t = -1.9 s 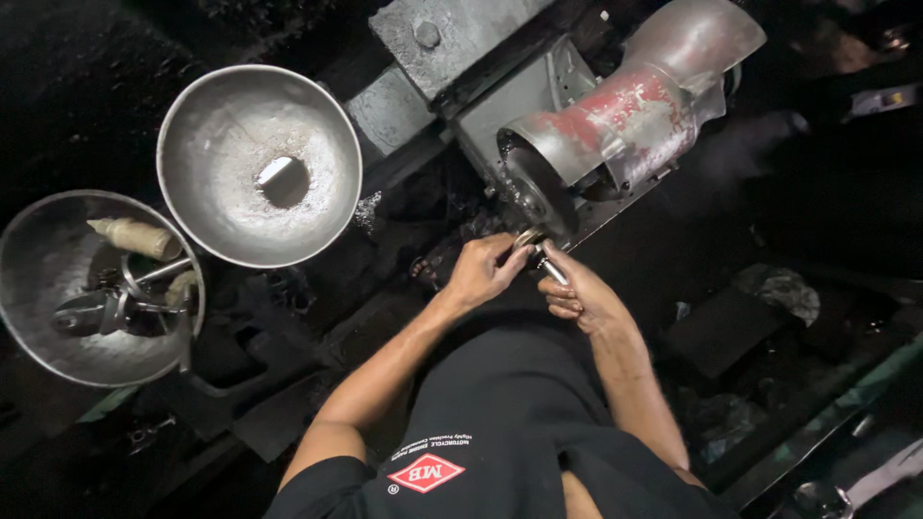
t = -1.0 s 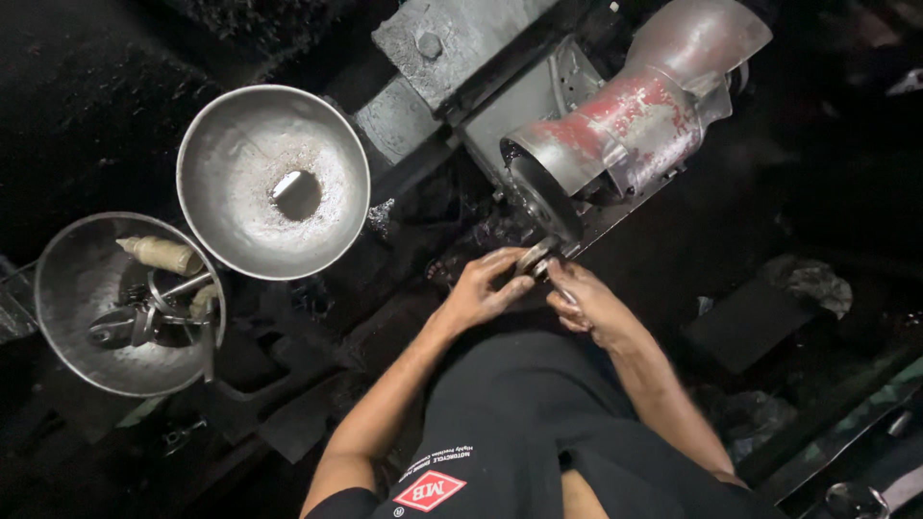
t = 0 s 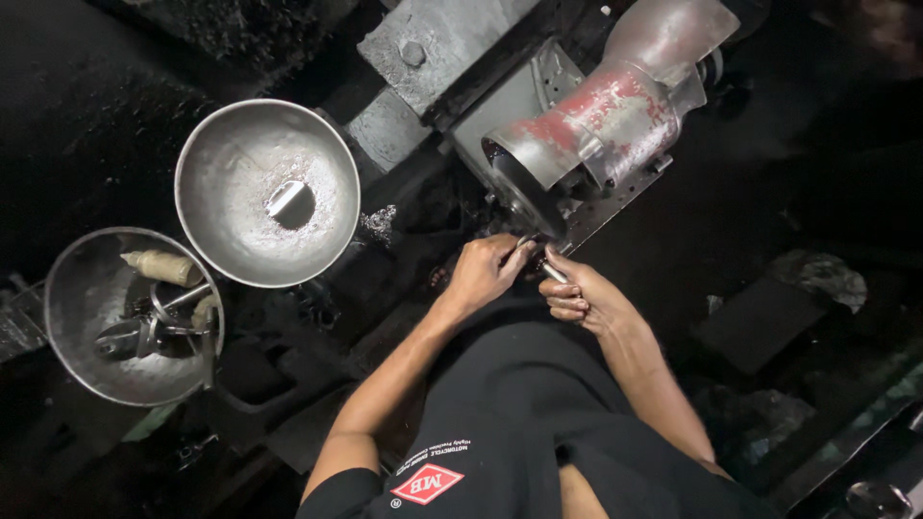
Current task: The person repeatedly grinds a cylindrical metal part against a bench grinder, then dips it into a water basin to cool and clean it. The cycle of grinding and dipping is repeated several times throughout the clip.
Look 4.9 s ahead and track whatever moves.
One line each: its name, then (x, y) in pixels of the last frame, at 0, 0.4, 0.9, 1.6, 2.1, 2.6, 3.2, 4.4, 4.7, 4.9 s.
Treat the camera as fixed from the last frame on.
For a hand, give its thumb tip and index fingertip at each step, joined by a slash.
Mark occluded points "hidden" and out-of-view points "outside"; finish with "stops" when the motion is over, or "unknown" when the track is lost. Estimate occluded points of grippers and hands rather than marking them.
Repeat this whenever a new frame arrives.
steel crankshaft half with bearing: (535, 251) (536, 251) (536, 271) (525, 256) (525, 258) (526, 249) (525, 251) (529, 248) (523, 244) (519, 241)
left hand: (531, 248)/(517, 254) (534, 245)/(515, 255) (524, 289)/(526, 264) (515, 262)/(514, 255) (516, 268)/(509, 258) (520, 257)/(508, 260) (520, 262)/(518, 254) (500, 240)/(537, 250) (494, 226)/(535, 242) (492, 220)/(535, 238)
right hand: (554, 247)/(558, 276) (554, 247)/(555, 272) (556, 257)/(549, 292) (546, 247)/(554, 285) (542, 252)/(536, 276) (552, 244)/(557, 271) (550, 249)/(558, 274) (535, 261)/(542, 235) (535, 256)/(532, 243) (534, 247)/(533, 239)

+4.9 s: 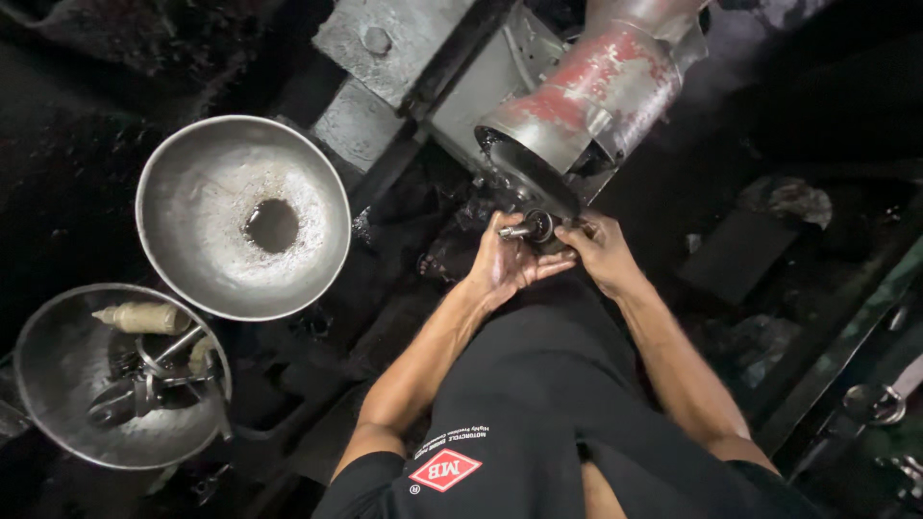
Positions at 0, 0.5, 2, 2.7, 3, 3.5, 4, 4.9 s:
steel crankshaft half with bearing: (542, 226) (567, 228) (556, 228) (555, 243) (569, 227) (547, 210) stops
left hand: (514, 209)/(558, 221) (530, 214)/(574, 229) (528, 222)/(543, 219) (555, 264)/(556, 231) (561, 240)/(563, 217) (543, 214)/(557, 209) (556, 237)/(538, 202) (547, 223)/(554, 205)
right hand: (558, 230)/(555, 222) (579, 245)/(578, 216) (573, 242)/(580, 214) (580, 251)/(578, 232) (594, 232)/(583, 219) (576, 208)/(569, 217) (584, 217)/(576, 202) (576, 205)/(569, 211)

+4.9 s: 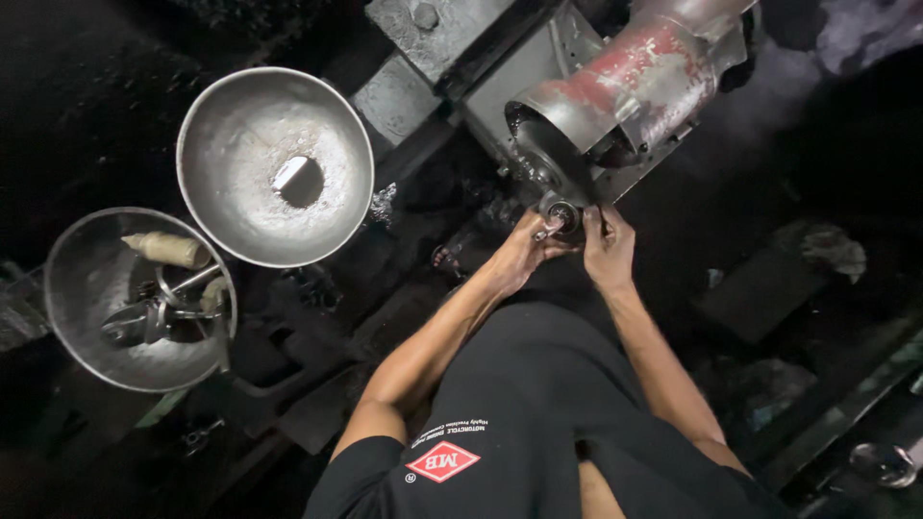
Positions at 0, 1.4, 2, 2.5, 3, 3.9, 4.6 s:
steel crankshaft half with bearing: (562, 215) (577, 228) (582, 216) (568, 216) (583, 232) (560, 218) (553, 245)
left hand: (555, 222)/(565, 206) (565, 238)/(572, 221) (569, 226)/(574, 216) (552, 218)/(566, 217) (543, 217)/(579, 224) (533, 210)/(562, 219) (510, 227)/(551, 236)
right hand: (588, 210)/(581, 215) (600, 220)/(600, 204) (607, 219)/(606, 206) (592, 217)/(588, 214) (590, 256)/(601, 221) (577, 238)/(580, 214) (558, 262)/(558, 232)

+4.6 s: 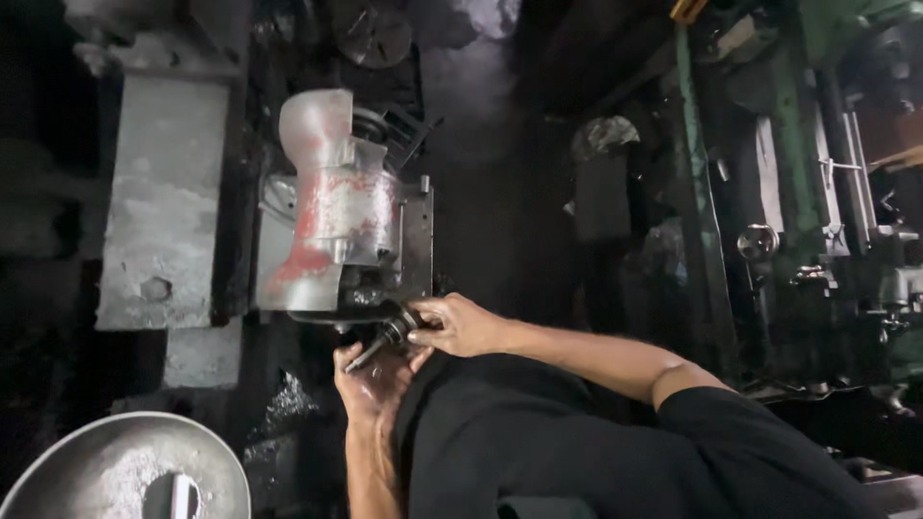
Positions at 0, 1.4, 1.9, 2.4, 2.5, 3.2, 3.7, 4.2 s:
steel crankshaft half with bearing: (399, 326) (393, 287) (412, 290) (393, 288) (395, 293) (402, 296) (412, 299) (412, 304)
left hand: (354, 343)/(396, 318) (385, 297)/(405, 284) (407, 308)/(401, 279) (382, 304)/(392, 292) (380, 305)/(391, 298) (364, 310)/(403, 288) (407, 322)/(403, 290) (382, 322)/(405, 293)
right hand: (411, 336)/(395, 313) (417, 272)/(407, 268) (436, 271)/(419, 266) (417, 268)/(413, 272) (414, 271)/(410, 276) (422, 304)/(412, 289) (437, 306)/(419, 275) (430, 318)/(422, 273)

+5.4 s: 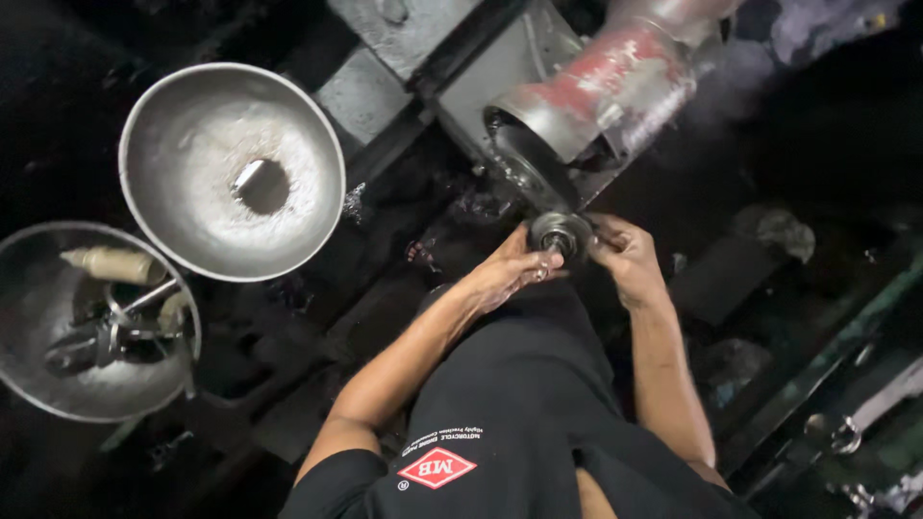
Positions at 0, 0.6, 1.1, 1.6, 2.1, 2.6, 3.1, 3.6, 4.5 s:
steel crankshaft half with bearing: (560, 238) (557, 223) (561, 242) (558, 240) (547, 274) (562, 319) (569, 343) (572, 342) (558, 256)
left hand: (556, 258)/(554, 224) (549, 224)/(554, 208) (533, 246)/(548, 229) (525, 225)/(555, 232) (541, 317)/(536, 246) (546, 378)/(551, 258) (539, 388)/(549, 267) (540, 382)/(558, 270) (545, 269)/(552, 238)
right hand: (588, 242)/(583, 220) (582, 224)/(575, 213) (569, 267)/(576, 231) (569, 259)/(571, 238) (564, 299)/(567, 264) (577, 341)/(590, 294) (621, 321)/(550, 292) (631, 304)/(553, 289) (570, 285)/(572, 254)

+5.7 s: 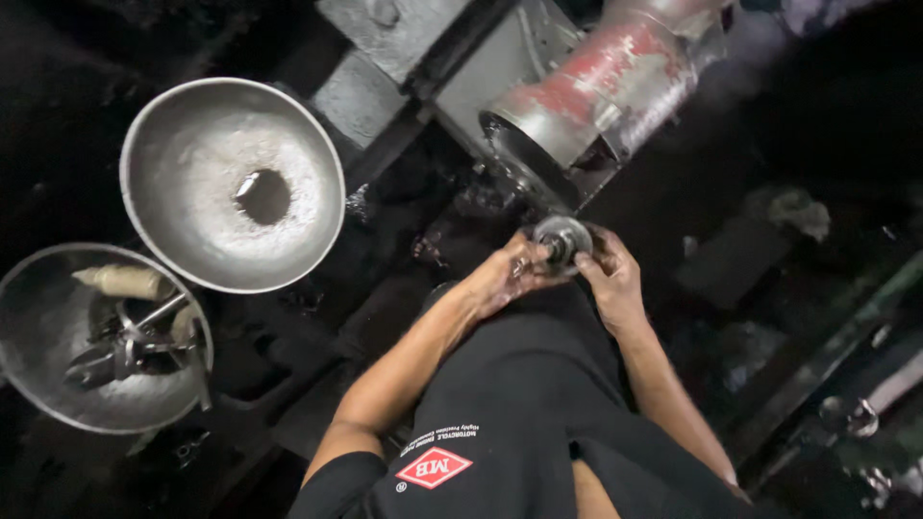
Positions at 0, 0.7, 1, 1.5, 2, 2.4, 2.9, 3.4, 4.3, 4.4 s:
steel crankshaft half with bearing: (560, 244) (550, 221) (559, 222) (569, 222) (562, 227) (566, 219) (564, 236) (570, 220) stops
left hand: (542, 248)/(554, 232) (525, 217)/(563, 219) (523, 226)/(569, 215) (527, 229)/(573, 213) (544, 244)/(552, 209) (532, 237)/(567, 210) (550, 260)/(550, 216) (537, 232)/(567, 203) (527, 227)/(570, 213) (527, 225)/(564, 212)
right hand: (575, 256)/(580, 230) (569, 237)/(570, 225) (572, 234)/(577, 207) (580, 238)/(588, 212) (576, 235)/(576, 213) (579, 225)/(580, 195) (581, 238)/(580, 226) (579, 220)/(583, 204) (579, 220)/(583, 207) (583, 227)/(587, 216)

